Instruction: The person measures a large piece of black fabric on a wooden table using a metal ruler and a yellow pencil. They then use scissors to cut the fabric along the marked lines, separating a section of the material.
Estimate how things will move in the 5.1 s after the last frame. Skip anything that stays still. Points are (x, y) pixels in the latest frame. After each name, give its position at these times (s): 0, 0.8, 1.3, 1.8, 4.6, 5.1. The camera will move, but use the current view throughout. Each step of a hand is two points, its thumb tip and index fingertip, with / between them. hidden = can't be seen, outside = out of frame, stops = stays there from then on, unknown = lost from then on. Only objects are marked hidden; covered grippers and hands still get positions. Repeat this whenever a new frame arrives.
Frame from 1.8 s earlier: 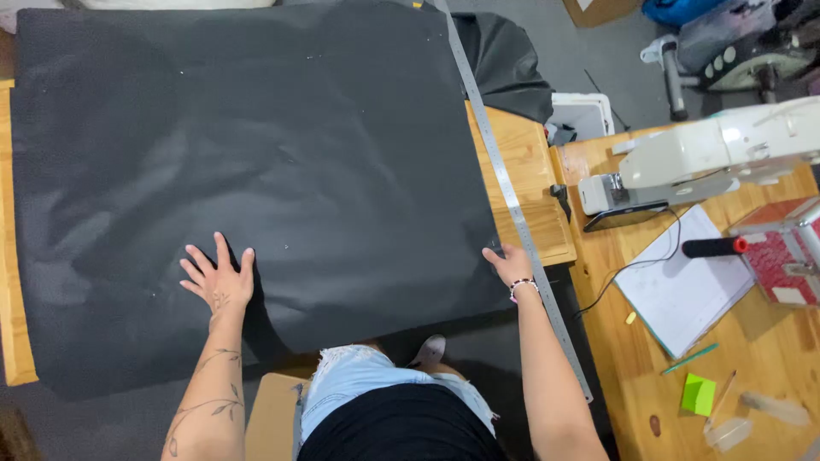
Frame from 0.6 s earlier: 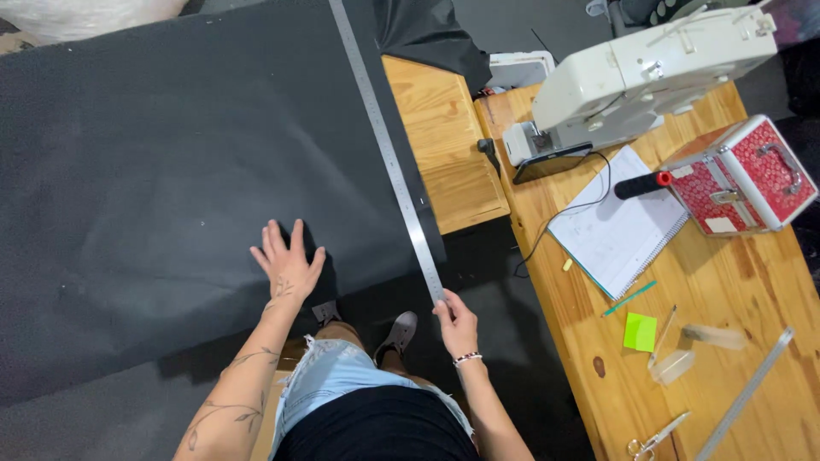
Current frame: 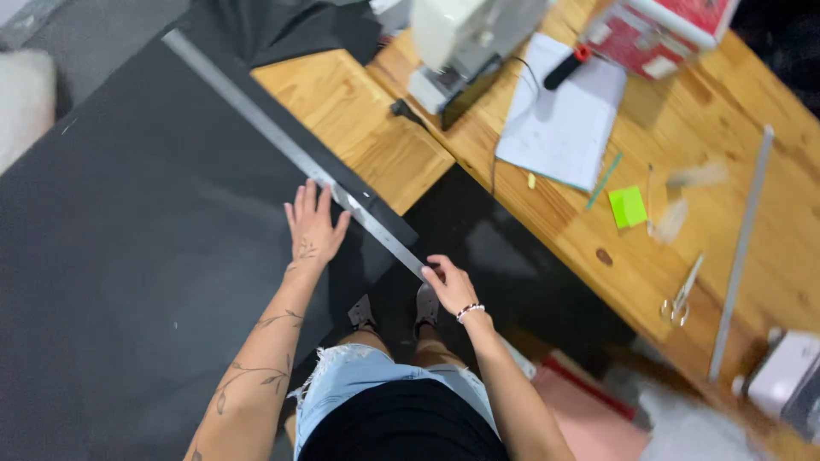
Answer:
long wide metal ruler: (340, 195) (391, 224) (370, 210) (353, 208) stops
small yellow marking chalk: (530, 181) (530, 181) (522, 178) (473, 260) (436, 256) (435, 257)
left hand: (346, 215)/(328, 189) (448, 267)/(446, 245) (445, 275)/(443, 256) (335, 216)/(327, 203) unknown
right hand: (424, 268)/(428, 261) (637, 267)/(636, 263) (512, 181)/(527, 177) (472, 242)/(472, 247) (410, 264)/(414, 261) (409, 265)/(413, 261)

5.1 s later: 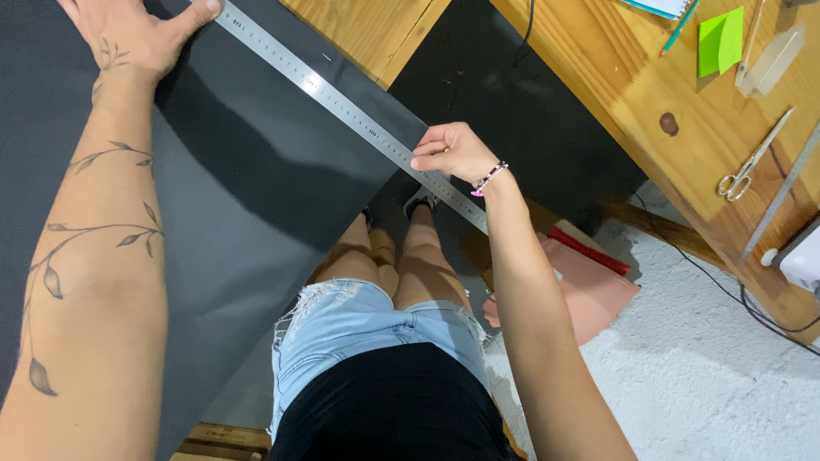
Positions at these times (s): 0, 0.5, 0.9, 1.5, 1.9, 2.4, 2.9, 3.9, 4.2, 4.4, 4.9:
long wide metal ruler: (309, 81) (305, 77) (251, 37) (196, 11) (199, 11) outside outside (203, 43) (171, 131) (87, 229) (40, 426)
right hand: (410, 164)/(414, 158) (410, 164)/(416, 158) (417, 167)/(426, 161) (307, 40)/(307, 30) outside outside outside (341, 199)/(354, 184) (287, 242)/(294, 226) (215, 316)/(226, 304) (137, 458)/(130, 454)

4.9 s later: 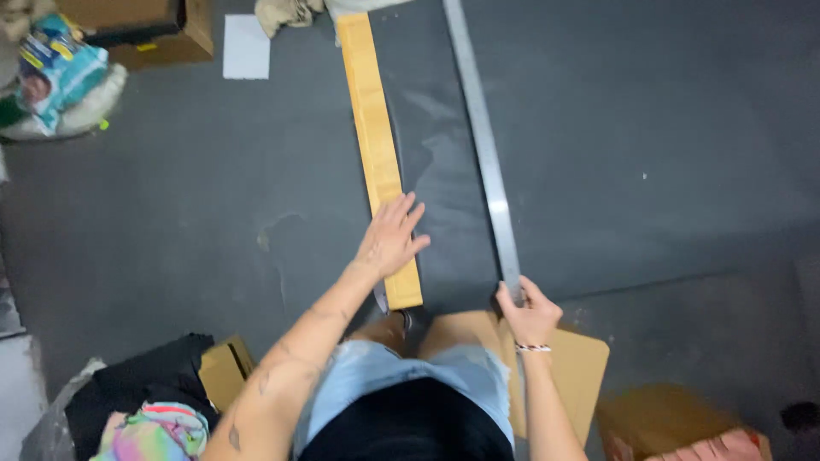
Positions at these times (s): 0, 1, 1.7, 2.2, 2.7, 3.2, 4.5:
long wide metal ruler: (498, 207) (455, 218) (457, 246) (458, 256) (461, 264) (459, 265) (456, 255)
left hand: (430, 241)/(422, 205) (447, 189)/(441, 139) (445, 183)/(440, 135) (448, 198)/(443, 154) (452, 208)/(448, 162) (443, 188)/(440, 140) (440, 183)/(439, 140)
right hand: (503, 287)/(516, 278) (444, 333)/(442, 333) (448, 316)/(460, 338) (457, 329)/(462, 325) (457, 337)/(459, 338) (458, 338)/(455, 338) (467, 344)/(458, 340)

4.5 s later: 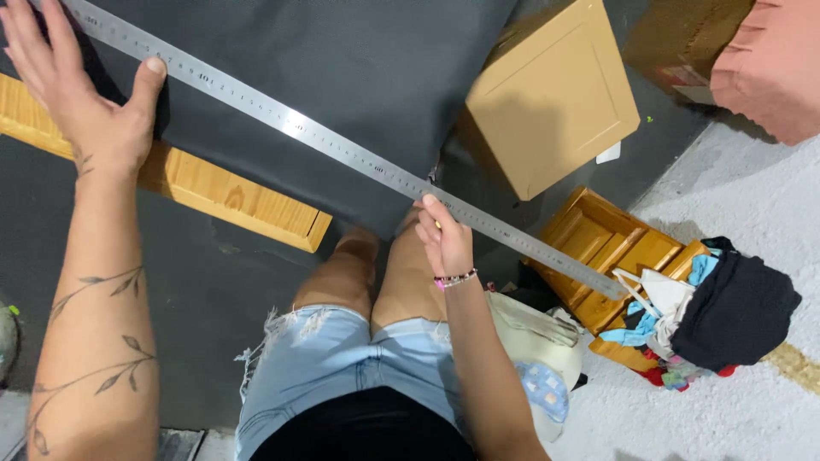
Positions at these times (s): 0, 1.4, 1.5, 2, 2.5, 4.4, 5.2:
long wide metal ruler: (301, 127) (305, 135) (304, 133) (304, 95) (331, 59) (330, 111) outside
small yellow marking chalk: (438, 225) hidden hidden (448, 223) (468, 211) (438, 217) hidden
left hand: (160, 59)/outside (159, 52)/(112, 19) (156, 51)/(108, 18) (159, 58)/outside (112, 60)/outside (153, 53)/outside (161, 92)/(65, 45)
right hand: (426, 199)/(415, 204) (428, 195)/(438, 202) (427, 192)/(438, 205) (438, 195)/(441, 208) (467, 181)/(451, 187) (428, 186)/(432, 202) outside/(601, 26)

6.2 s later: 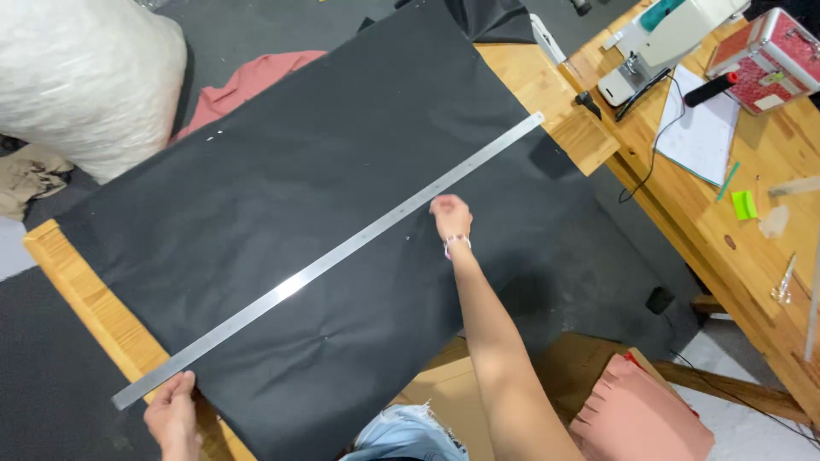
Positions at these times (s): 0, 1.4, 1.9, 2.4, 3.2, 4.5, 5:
long wide metal ruler: (343, 251) (400, 199) (444, 171) (385, 223) stops
metal scissors: (784, 282) (784, 282) (784, 282) (777, 292) (617, 151) (491, 85) (490, 84)
right hand: (435, 207)/(433, 205) (683, 211)/(691, 211) (767, 228)/(766, 227) (777, 307)/(778, 310) (625, 167)/(635, 170) (493, 94)/(508, 97) (491, 93)/(505, 96)

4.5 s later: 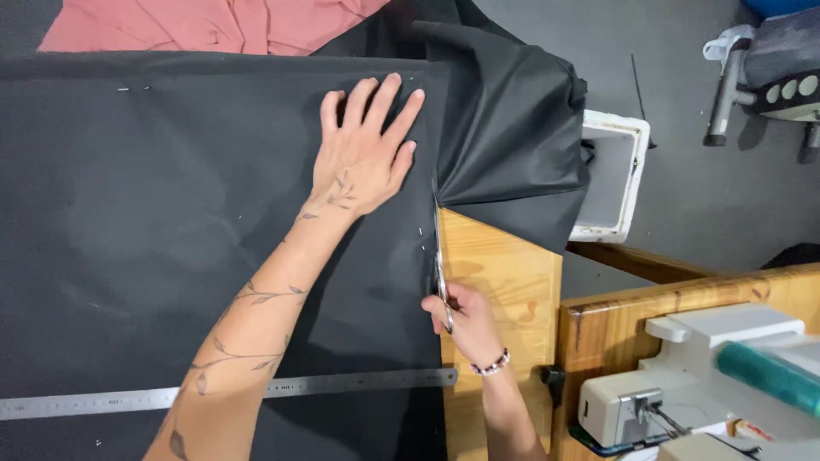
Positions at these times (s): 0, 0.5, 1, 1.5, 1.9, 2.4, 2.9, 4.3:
metal scissors: (441, 271) (439, 270) (437, 260) (437, 247) (436, 234) (434, 222) (432, 208) (429, 162)
left hand: (411, 141)/(418, 93) (418, 150)/(421, 84) (416, 152)/(419, 87) (416, 152)/(418, 87) (415, 151)/(417, 88) (409, 145)/(416, 86) (406, 140)/(404, 78) (403, 134)/(408, 76)
right hand: (423, 298)/(438, 319) (417, 299)/(435, 317) (417, 288)/(437, 310) (417, 276)/(435, 298) (415, 265)/(432, 288) (416, 251)/(425, 271) (412, 237)/(433, 270) (408, 189)/(429, 225)

